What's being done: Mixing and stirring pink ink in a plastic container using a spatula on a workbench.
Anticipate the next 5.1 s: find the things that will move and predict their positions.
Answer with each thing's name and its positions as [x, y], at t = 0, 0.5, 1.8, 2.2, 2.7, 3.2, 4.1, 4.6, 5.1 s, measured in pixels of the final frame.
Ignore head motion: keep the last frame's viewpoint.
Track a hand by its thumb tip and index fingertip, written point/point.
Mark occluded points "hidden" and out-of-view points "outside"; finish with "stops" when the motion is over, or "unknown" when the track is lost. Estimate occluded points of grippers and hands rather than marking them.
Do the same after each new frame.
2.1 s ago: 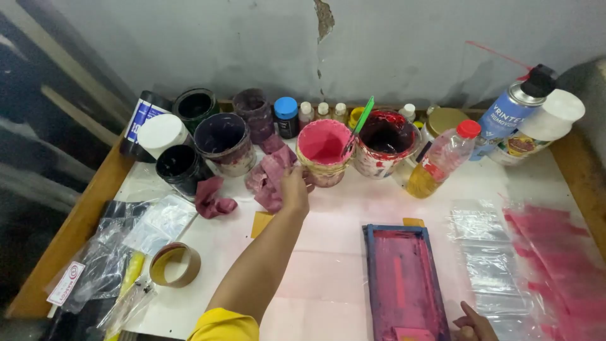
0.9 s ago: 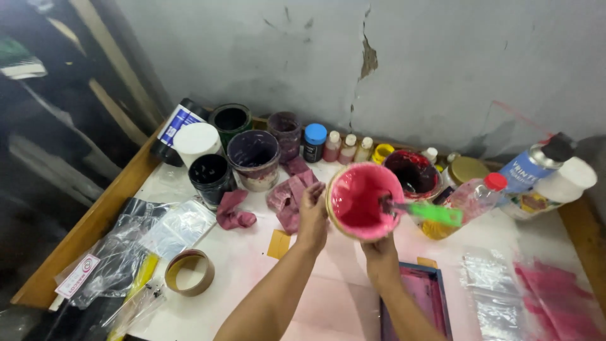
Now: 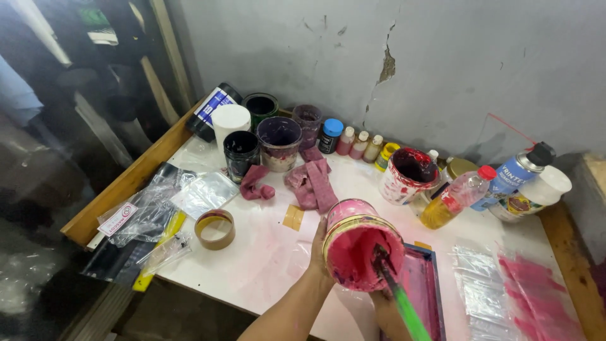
pink ink plastic container: [361, 246] [366, 251] [325, 240] [322, 243] [323, 241] [326, 242] stops
green-handled spatula: [396, 289] [383, 308] [361, 287] [361, 291] [364, 293] [367, 292] stops
left hand: [325, 214]/[353, 218] [325, 222]/[362, 223] [293, 218]/[315, 214] [291, 226]/[316, 221] [292, 222]/[317, 218] stops
right hand: [366, 282]/[376, 265] [368, 298]/[371, 281] outside/[459, 338] outside outside outside stops

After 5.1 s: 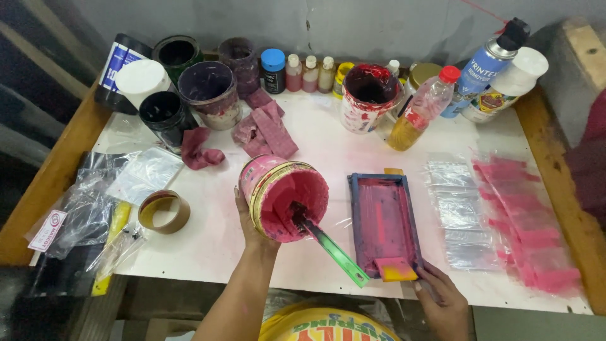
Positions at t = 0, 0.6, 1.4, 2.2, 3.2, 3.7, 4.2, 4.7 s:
pink ink plastic container: [283, 198] [285, 197] [318, 204] [319, 203] [306, 200] [315, 203] stops
green-handled spatula: [328, 244] [329, 244] [359, 251] [367, 233] [372, 241] [358, 233] [345, 246] [354, 234]
left hand: [236, 186]/[269, 173] [237, 186]/[269, 173] [273, 181]/[301, 176] [279, 177]/[305, 176] [262, 178]/[291, 172] [268, 179]/[298, 174] [268, 180]/[298, 175] [268, 180]/[291, 175]
right hand: [415, 287]/[420, 270] [414, 286]/[419, 269] [362, 262]/[361, 247] [372, 242]/[368, 230] [388, 254]/[381, 242] [361, 249]/[356, 236] [347, 250]/[340, 240] [360, 242]/[353, 232]

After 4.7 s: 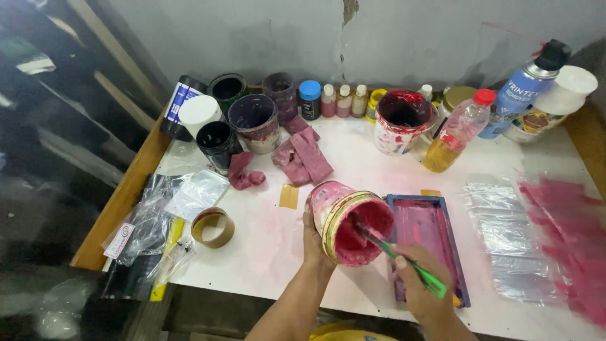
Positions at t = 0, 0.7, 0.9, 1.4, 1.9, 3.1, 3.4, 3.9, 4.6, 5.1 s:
pink ink plastic container: [351, 223] [351, 222] [349, 221] [350, 223] [351, 223] [373, 214] [384, 217] [380, 217] [363, 217] [365, 216]
green-handled spatula: [393, 253] [396, 254] [395, 249] [387, 255] [394, 258] [418, 252] [417, 257] [406, 259] [415, 258] [405, 259]
left hand: [308, 198]/[329, 194] [308, 197]/[332, 194] [307, 198]/[331, 194] [307, 199]/[326, 194] [308, 199]/[326, 195] [335, 188]/[362, 189] [344, 189]/[374, 191] [333, 187]/[364, 187] [322, 196]/[354, 191] [325, 184]/[353, 184]
right hand: [399, 260]/[392, 251] [399, 259]/[393, 247] [405, 254]/[396, 243] [399, 259]/[388, 251] [396, 262]/[389, 251] [422, 265]/[420, 253] [419, 269]/[414, 256] [412, 269]/[405, 256] [418, 278]/[413, 264] [408, 278]/[403, 263]

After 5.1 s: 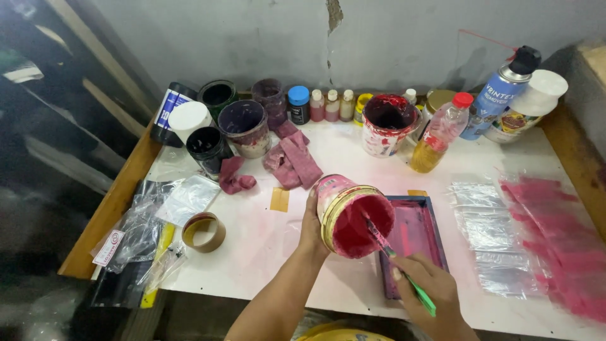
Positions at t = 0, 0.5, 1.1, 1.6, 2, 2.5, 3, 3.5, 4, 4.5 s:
pink ink plastic container: [354, 217] [346, 206] [360, 205] [369, 209] [366, 208] [364, 208] [363, 213] stops
green-handled spatula: [393, 257] [392, 249] [398, 241] [397, 245] [393, 240] [404, 236] [395, 242] [392, 249] [399, 243] [396, 247]
left hand: [315, 186]/[342, 185] [320, 183]/[349, 182] [322, 181]/[355, 178] [329, 183]/[355, 182] [328, 182]/[354, 184] [327, 183]/[351, 184] [324, 186]/[350, 187] [324, 189]/[347, 189] [323, 190]/[351, 191] [323, 186]/[352, 187]
right hand: [396, 275]/[391, 260] [398, 270]/[393, 256] [397, 260]/[395, 249] [401, 252]/[395, 241] [397, 253]/[392, 239] [402, 246]/[398, 232] [404, 251]/[396, 240] [400, 253]/[390, 245] [404, 256]/[399, 243] [405, 251]/[397, 246]

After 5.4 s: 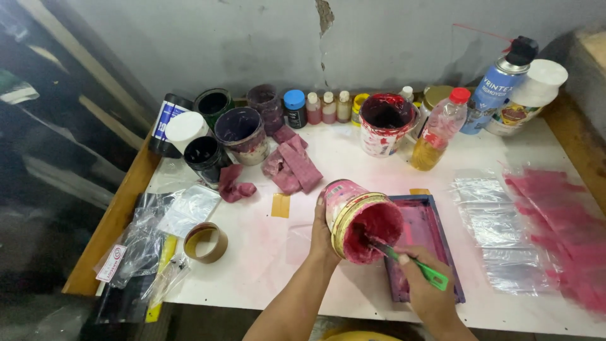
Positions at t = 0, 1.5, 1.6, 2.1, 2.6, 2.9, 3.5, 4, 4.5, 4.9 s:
green-handled spatula: [397, 257] [404, 252] [408, 249] [404, 252] [399, 256] [402, 254] [404, 253] [389, 264] [394, 257] [400, 257]
right hand: [402, 258]/[394, 252] [412, 255]/[401, 248] [413, 253]/[404, 243] [415, 255]/[405, 248] [409, 258]/[399, 252] [413, 255]/[402, 252] [415, 254]/[405, 251] [397, 267]/[387, 258] [394, 269]/[389, 260] [408, 260]/[398, 252]

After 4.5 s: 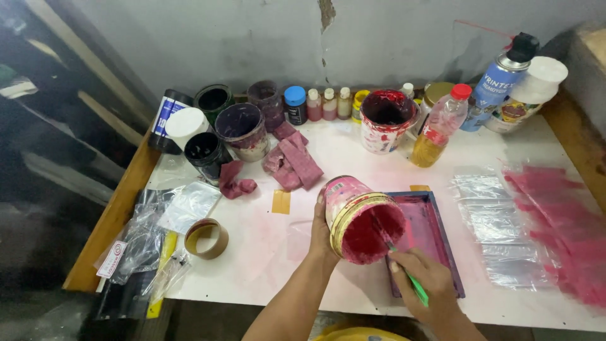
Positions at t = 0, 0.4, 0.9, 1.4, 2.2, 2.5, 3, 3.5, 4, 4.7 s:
green-handled spatula: [395, 253] [400, 253] [399, 256] [396, 258] [406, 245] [402, 254] [406, 248] [405, 247] [404, 251] [403, 254]
right hand: [395, 265]/[390, 256] [408, 257]/[398, 249] [405, 258]/[397, 253] [403, 261]/[394, 252] [410, 253]/[404, 247] [407, 257]/[399, 250] [410, 254]/[402, 245] [414, 252]/[406, 245] [416, 253]/[405, 249] [411, 256]/[401, 250]

